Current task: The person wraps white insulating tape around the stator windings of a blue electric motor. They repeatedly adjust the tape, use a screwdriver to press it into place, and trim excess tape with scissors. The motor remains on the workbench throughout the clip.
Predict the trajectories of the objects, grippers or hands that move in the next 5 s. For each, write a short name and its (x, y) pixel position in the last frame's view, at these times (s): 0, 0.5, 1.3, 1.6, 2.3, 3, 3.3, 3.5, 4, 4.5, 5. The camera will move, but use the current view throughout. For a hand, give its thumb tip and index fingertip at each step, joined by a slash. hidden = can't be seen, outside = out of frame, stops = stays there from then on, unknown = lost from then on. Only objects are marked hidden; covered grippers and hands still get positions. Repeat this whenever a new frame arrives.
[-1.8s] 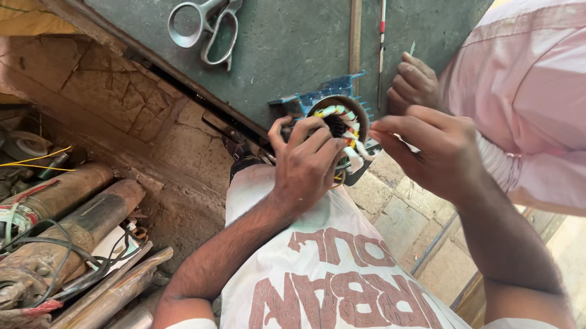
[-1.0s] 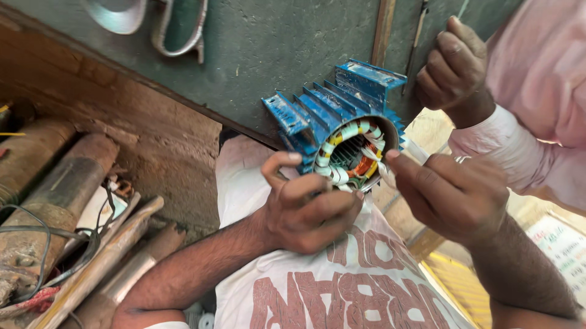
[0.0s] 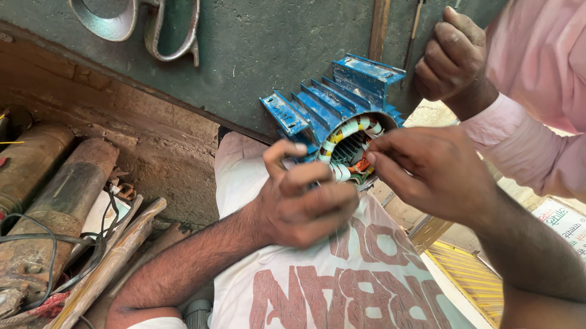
white insulating tape strip: (368, 155) (364, 165) (367, 192) (368, 188) (374, 190) (410, 179) (383, 197) (368, 194) (374, 202) (369, 192) (368, 182)
left hand: (342, 211)/(345, 213) (358, 185)/(359, 174) (355, 176)/(350, 174) (353, 174)/(351, 173) (349, 180)/(351, 178) (356, 193)/(350, 192) (358, 186)/(351, 182) (358, 183)/(347, 181) (364, 190)/(351, 184) (368, 190)/(353, 184) (370, 183)/(359, 179)
right hand: (371, 160)/(371, 151) (364, 157)/(359, 156) (372, 169)/(367, 160) (365, 208)/(382, 210) (405, 58)/(431, 76) (428, 10)/(438, 48) (367, 177)/(372, 165) (363, 176)/(361, 170) (385, 173)/(387, 164) (367, 174)/(365, 169) (366, 197)/(374, 183)

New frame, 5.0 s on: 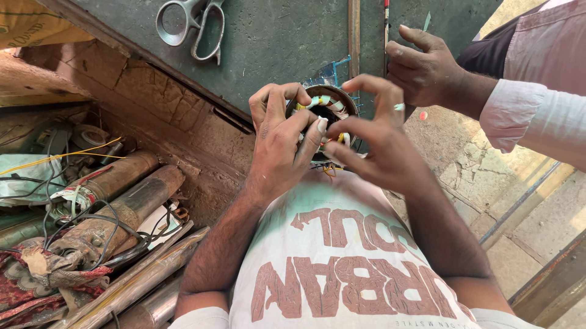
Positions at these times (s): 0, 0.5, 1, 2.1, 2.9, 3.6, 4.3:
white insulating tape strip: (326, 130) (323, 133) (321, 117) (301, 173) (345, 200) (335, 202) (301, 146)
left hand: (323, 125)/(316, 125) (323, 128)/(316, 126) (308, 146)/(306, 140) (306, 140)/(301, 142) (292, 124)/(293, 118) (314, 143)/(313, 139) (303, 175)/(303, 170)
right hand: (328, 149)/(334, 134) (316, 148)/(323, 138) (318, 132)/(329, 126) (296, 246)/(313, 238) (356, 235)/(364, 252) (360, 246)/(330, 246) (310, 155)/(305, 148)

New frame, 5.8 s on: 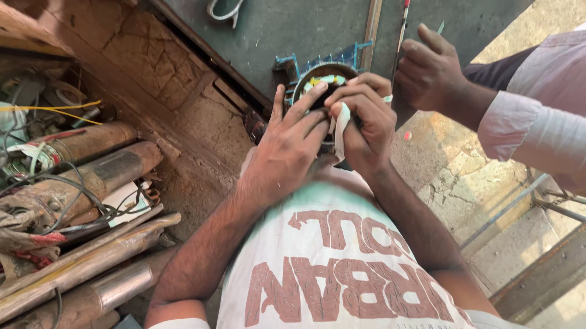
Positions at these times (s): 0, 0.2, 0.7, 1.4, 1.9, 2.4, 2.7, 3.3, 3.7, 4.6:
white insulating tape strip: (341, 128) (339, 125) (341, 142) (343, 150) (335, 154) (328, 147) (327, 130) (328, 134) (329, 129) (332, 137)
green-handled screwdriver: hidden hidden (401, 8) outside (432, 11) (477, 50) (404, 98) (356, 67) (348, 88) (349, 165)
left hand: (333, 161)/(329, 122) (334, 158)/(331, 125) (326, 148)/(337, 123) (329, 155)/(332, 151) (326, 159)/(333, 150) (323, 150)/(332, 141) (318, 156)/(329, 147) (308, 160)/(324, 153) (300, 156)/(317, 152) (307, 158)/(316, 157)
right hand: (335, 106)/(334, 109) (339, 104)/(336, 105) (340, 127)/(343, 127) (403, 7)/outside outside outside/(548, 63) (570, 115)/(471, 116) (495, 101)/(436, 85) (461, 128)/(402, 116) (391, 203)/(379, 210)

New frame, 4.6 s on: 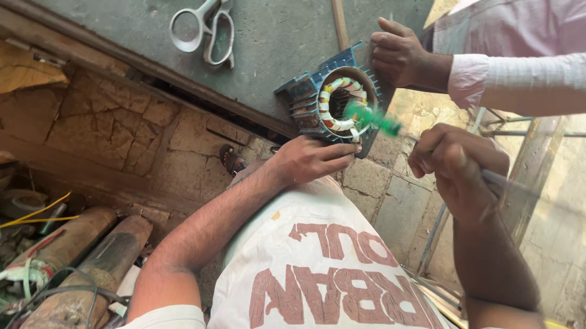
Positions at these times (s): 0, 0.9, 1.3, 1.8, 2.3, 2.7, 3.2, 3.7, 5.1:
white insulating tape strip: (355, 137) (352, 140) (351, 144) (349, 141) (351, 133) (353, 130) (356, 154) (361, 153) (345, 113)
green-handled screwdriver: (430, 146) (417, 128) (393, 155) (419, 117) (440, 93) (461, 84) (365, 19) (312, 8) (312, 8)
left hand: (338, 163)/(347, 159) (336, 163)/(346, 159) (333, 165)/(342, 161) (336, 165)/(341, 160) (339, 160)/(344, 155) (340, 160)/(346, 154) (360, 174)/(361, 164) (378, 179)/(379, 169) (346, 126)/(337, 115)
right hand: (470, 164)/(447, 177) (421, 162)/(419, 167) (384, 159)/(403, 170) (460, 150)/(450, 143) (528, 90)/(494, 90) (512, 77)/(497, 74) (362, 17)/(352, 15) (394, 38)/(396, 51) (335, 80)/(336, 82)

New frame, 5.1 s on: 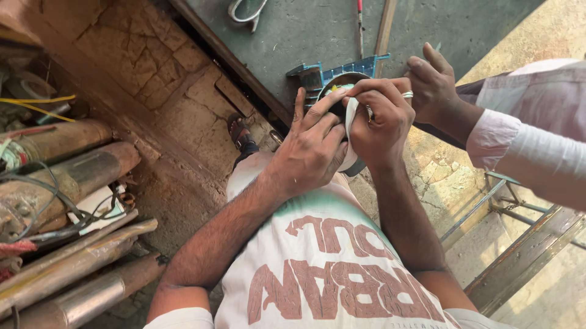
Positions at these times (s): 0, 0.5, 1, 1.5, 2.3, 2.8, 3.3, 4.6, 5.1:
white insulating tape strip: (349, 133) (357, 158) (354, 173) (418, 171) (384, 105) (363, 118) (377, 96) (369, 129) (366, 120)
left hand: (345, 145)/(341, 131) (331, 156)/(332, 133) (355, 157)/(353, 150) (353, 126)/(355, 123) (353, 132)/(355, 123) (351, 125)/(345, 121) (352, 120)/(346, 119) (353, 133)/(352, 126) (343, 122)/(343, 115)
right hand: (353, 97)/(352, 99) (349, 177)/(361, 175) (346, 178)/(358, 182) (442, 211)/(468, 177) (408, 123)/(406, 125) (377, 116)/(378, 112) (417, 75)/(413, 66) (382, 117)/(376, 109) (357, 112)/(350, 106)

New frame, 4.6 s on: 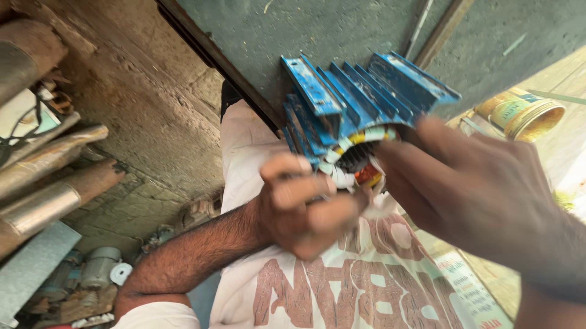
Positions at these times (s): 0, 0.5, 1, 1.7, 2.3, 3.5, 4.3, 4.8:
white insulating tape strip: (377, 203) (377, 196) (364, 205) (365, 217) (376, 203) (393, 243) (376, 255) (378, 254)
left hand: (355, 206)/(357, 208) (346, 188)/(349, 180) (350, 191)/(339, 181) (356, 197)/(344, 187) (352, 197)/(346, 192) (357, 203)/(350, 203) (374, 237)/(363, 222) (375, 247)/(363, 226)
right hand: (398, 178)/(393, 159) (368, 179)/(361, 165) (356, 168)/(366, 169) (354, 187)/(356, 180) (361, 225)/(367, 219) (393, 327)/(383, 310) (394, 252)/(429, 257) (421, 235)/(458, 236)

